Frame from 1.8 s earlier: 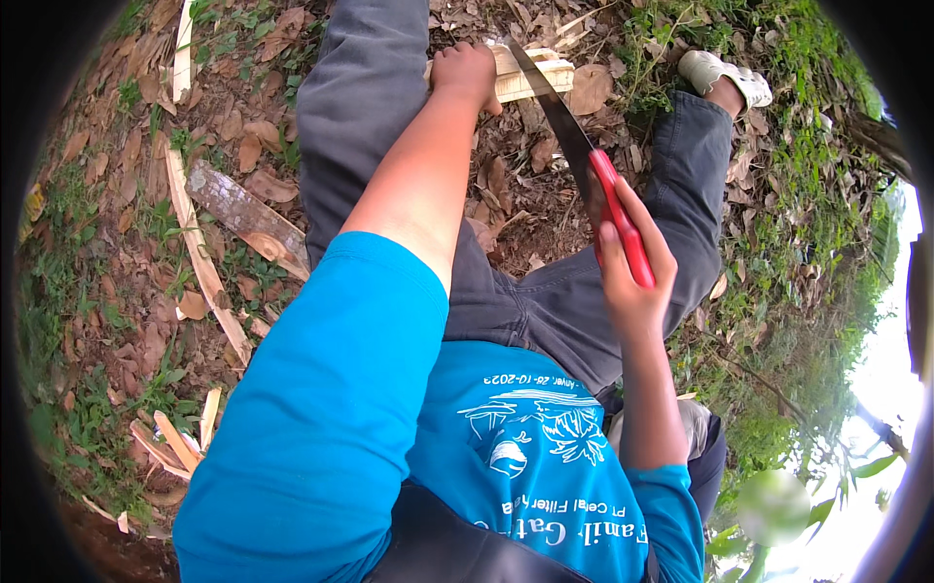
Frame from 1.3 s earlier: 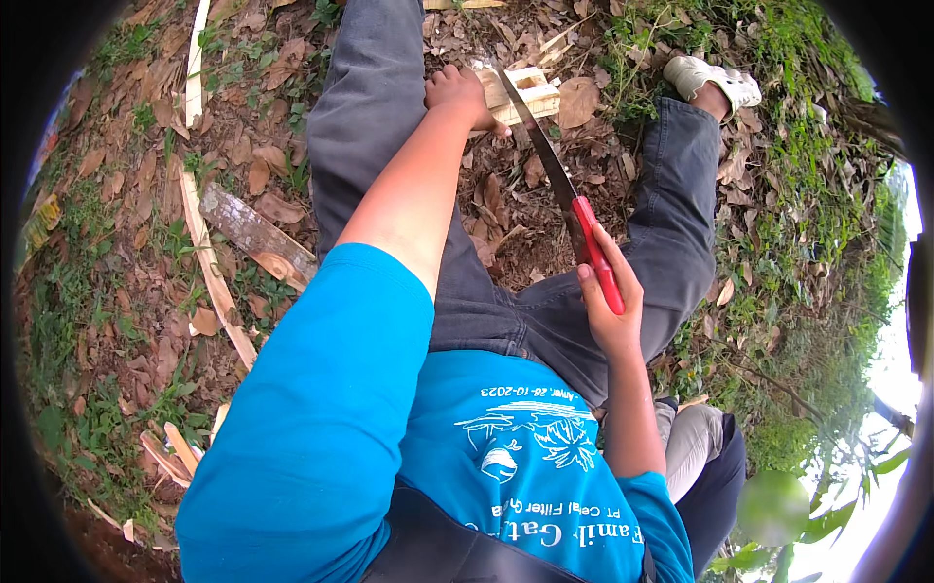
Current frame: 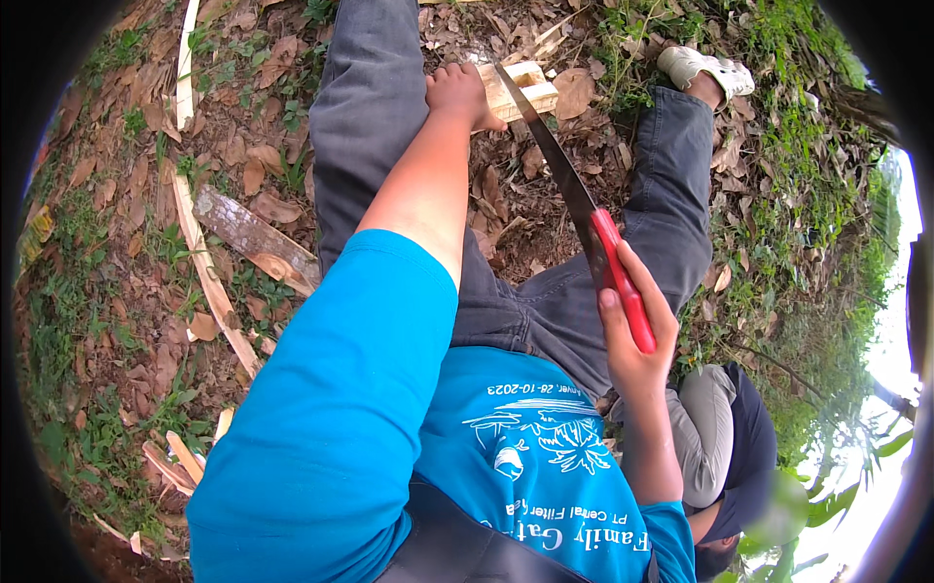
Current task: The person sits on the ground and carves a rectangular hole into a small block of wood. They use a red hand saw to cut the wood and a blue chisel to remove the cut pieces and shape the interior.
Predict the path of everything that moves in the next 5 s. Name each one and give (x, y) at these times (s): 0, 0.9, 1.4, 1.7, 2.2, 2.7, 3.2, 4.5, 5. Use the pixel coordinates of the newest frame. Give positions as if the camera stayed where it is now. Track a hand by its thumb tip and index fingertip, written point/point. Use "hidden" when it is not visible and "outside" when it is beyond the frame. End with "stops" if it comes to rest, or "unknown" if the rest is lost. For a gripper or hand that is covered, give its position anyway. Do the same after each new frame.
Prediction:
red-handled hand saw: (575, 191) (562, 189) (566, 195) (531, 129) (575, 203) (537, 138) (552, 145) (570, 193) (553, 146)
right hand: (606, 288)/(621, 243) (592, 282)/(605, 233) (593, 295)/(608, 250) (547, 196)/(557, 152) (605, 312)/(621, 265) (543, 212)/(557, 171) (578, 216)/(587, 177) (601, 296)/(617, 250) (564, 233)/(577, 189)

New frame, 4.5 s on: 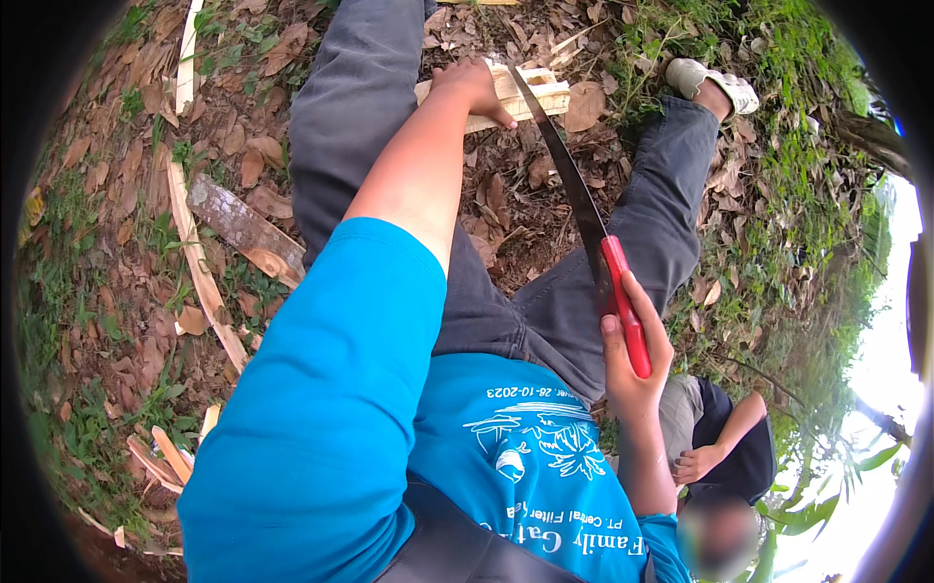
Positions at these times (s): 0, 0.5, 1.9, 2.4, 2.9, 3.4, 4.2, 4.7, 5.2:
red-handled hand saw: (584, 211) (572, 164) (550, 132) (548, 120) (561, 141) (574, 133) (581, 148) (579, 101) (588, 153)
wooden block with rectangular hole: (504, 96) (506, 98) (501, 83) (501, 84) (498, 79) (497, 81) (499, 70) (498, 64) (491, 84)
left hand: (508, 125)/(473, 66) (516, 127)/(473, 72) (505, 111)/(479, 49) (508, 111)/(479, 49) (506, 103)/(476, 48) (509, 102)/(473, 43) (500, 94)/(479, 56) (501, 82)/(480, 53) (493, 108)/(494, 56)
right hand: (606, 313)/(625, 270) (575, 250)/(591, 208) (549, 209)/(563, 169) (563, 190)/(574, 151) (577, 229)/(590, 189) (601, 204)/(611, 165) (600, 238)/(609, 200) (617, 178)/(621, 143) (605, 236)/(612, 203)

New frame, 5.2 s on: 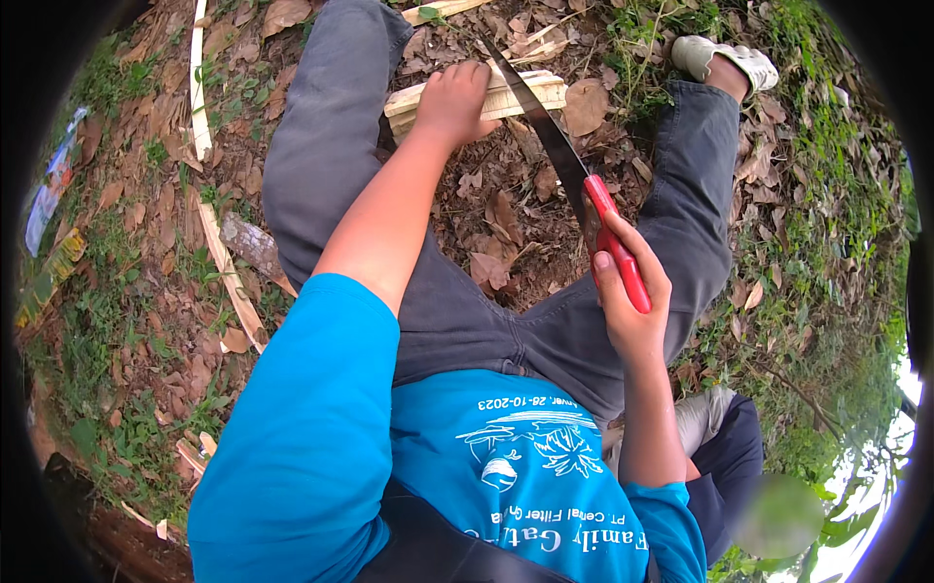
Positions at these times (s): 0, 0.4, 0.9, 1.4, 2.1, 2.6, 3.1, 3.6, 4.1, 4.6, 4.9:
red-handled hand saw: (571, 165) (557, 173) (557, 210) (549, 179) (527, 164) (522, 146) (547, 177) (522, 123) (537, 131) (518, 92) (550, 143)
wooden block with rectangular hole: (485, 99) (487, 104) (491, 103) (493, 104) (479, 90) (482, 82) stops
left hand: (492, 123)/(482, 69) (487, 141)/(466, 76) (489, 139)/(470, 76) (497, 136)/(469, 76) (485, 119)/(456, 64) (491, 113)/(456, 54) (495, 111)/(458, 53) (497, 112)/(456, 55) (489, 101)/(455, 54) (496, 104)/(454, 60) (496, 104)/(452, 52)
right hand: (597, 255)/(604, 217) (568, 286)/(583, 225) (572, 323)/(592, 264) (567, 284)/(586, 220) (542, 274)/(568, 206) (540, 241)/(569, 176) (584, 290)/(610, 219) (552, 192)/(570, 140) (561, 218)/(574, 162) (554, 170)/(565, 113) (572, 223)/(585, 171)

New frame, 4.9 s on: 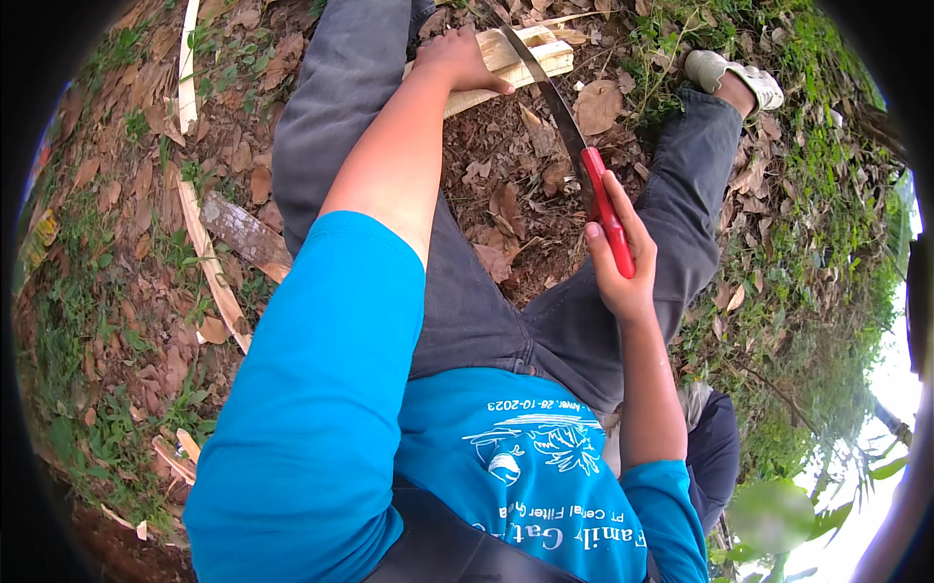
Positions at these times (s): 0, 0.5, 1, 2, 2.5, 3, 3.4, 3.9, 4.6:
red-handled hand saw: (574, 141) (551, 149) (602, 183) (571, 178) (563, 138) (565, 162) (546, 132) (613, 180) (681, 277)
wooden block with rectangular hole: (493, 67) (498, 66) (500, 69) (497, 79) (501, 72) (499, 75) (503, 74) (502, 73) (523, 107)
left hand: (503, 94)/(460, 37) (500, 90)/(468, 48) (502, 93)/(469, 34) (496, 106)/(480, 51) (500, 99)/(481, 40) (506, 100)/(480, 35) (511, 96)/(482, 36) (511, 97)/(479, 35) (513, 125)/(526, 84)
right hand: (589, 223)/(605, 172) (562, 234)/(574, 179) (630, 282)/(650, 218) (578, 275)/(602, 216) (580, 234)/(605, 175) (585, 268)/(611, 206) (557, 215)/(579, 164) (644, 280)/(667, 227) (715, 402)/(720, 339)

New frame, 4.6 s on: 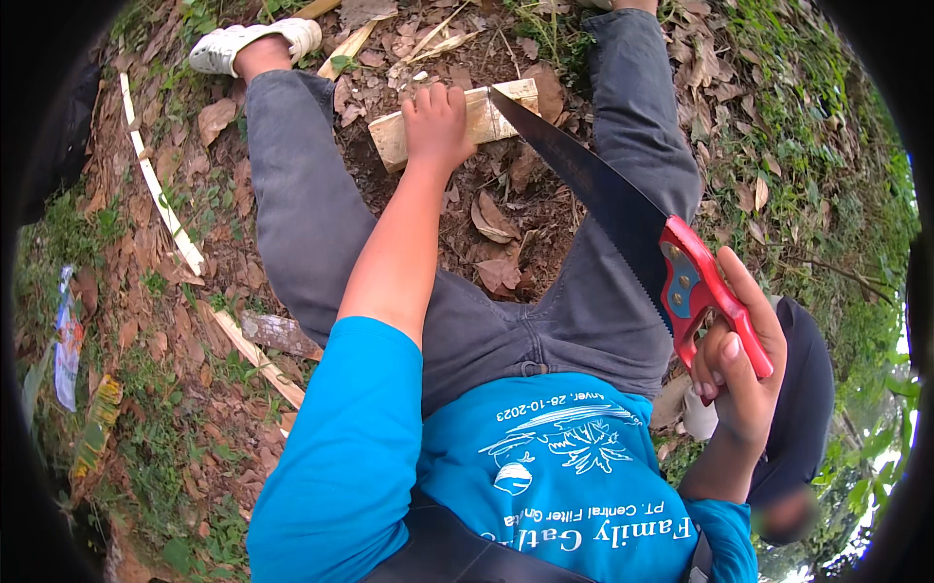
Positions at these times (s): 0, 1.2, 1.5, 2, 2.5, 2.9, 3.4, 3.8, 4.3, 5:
red-handled hand saw: (628, 216) (775, 294) (728, 287) (705, 250) (705, 250) (705, 250) (705, 250) (705, 250) (705, 250) hidden
wooden block with rectangular hole: (461, 121) (430, 150) (418, 166) (437, 180) (454, 181) (466, 175) (465, 179) (465, 178) (466, 176) (464, 169)
blue-handled chisel: hidden (653, 317) (653, 317) hidden hidden hidden hidden hidden (683, 148) (506, 154)
left hand: (464, 140)/(450, 100) (457, 156)/(393, 135) (413, 162)/(378, 149) (462, 200)/(396, 162) (447, 149)/(407, 161) (428, 152)/(422, 172) (425, 160)/(426, 175) (423, 161)/(423, 176) (428, 161)/(426, 176) (438, 164)/(434, 178)
right hand: (732, 331)/(725, 254) (718, 283)/(733, 264) (639, 319)/(659, 302) (626, 314)/(636, 302) (640, 302)/(641, 298) (641, 286)/(641, 282) (637, 284)/(636, 281) (647, 295)/(645, 292) (721, 171)/(706, 148) (561, 155)/(559, 146)

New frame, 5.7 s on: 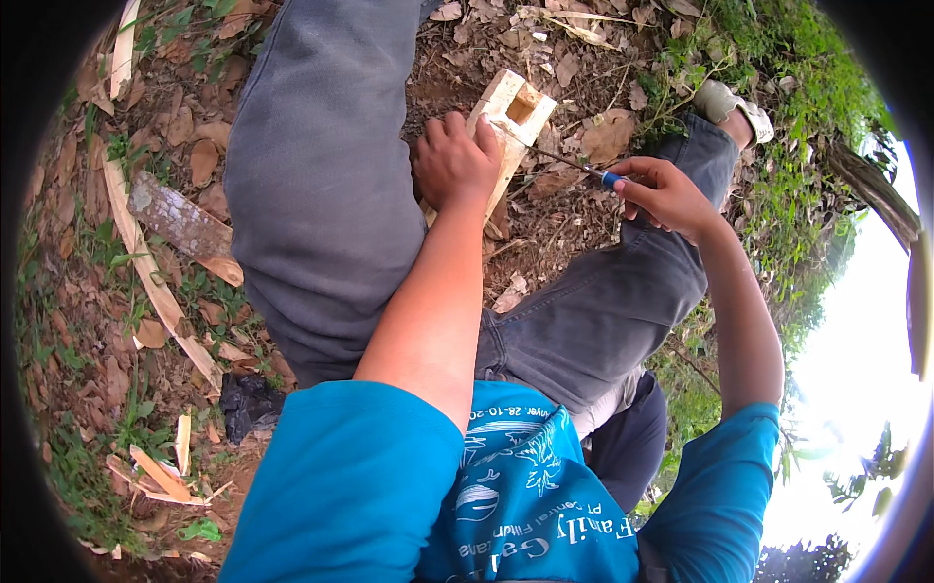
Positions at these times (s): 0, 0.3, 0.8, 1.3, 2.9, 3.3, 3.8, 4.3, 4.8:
blue-handled chisel: (591, 172) (578, 189) (524, 207) (575, 189) (579, 164) (546, 196) (547, 200) (579, 169) (570, 169)
right hand: (613, 184)/(608, 180) (592, 205)/(590, 201) (511, 228)/(521, 217) (591, 207)/(588, 196) (597, 171)/(596, 169) (546, 213)/(555, 210) (549, 225)/(555, 202) (613, 180)/(600, 150) (585, 182)/(572, 159)

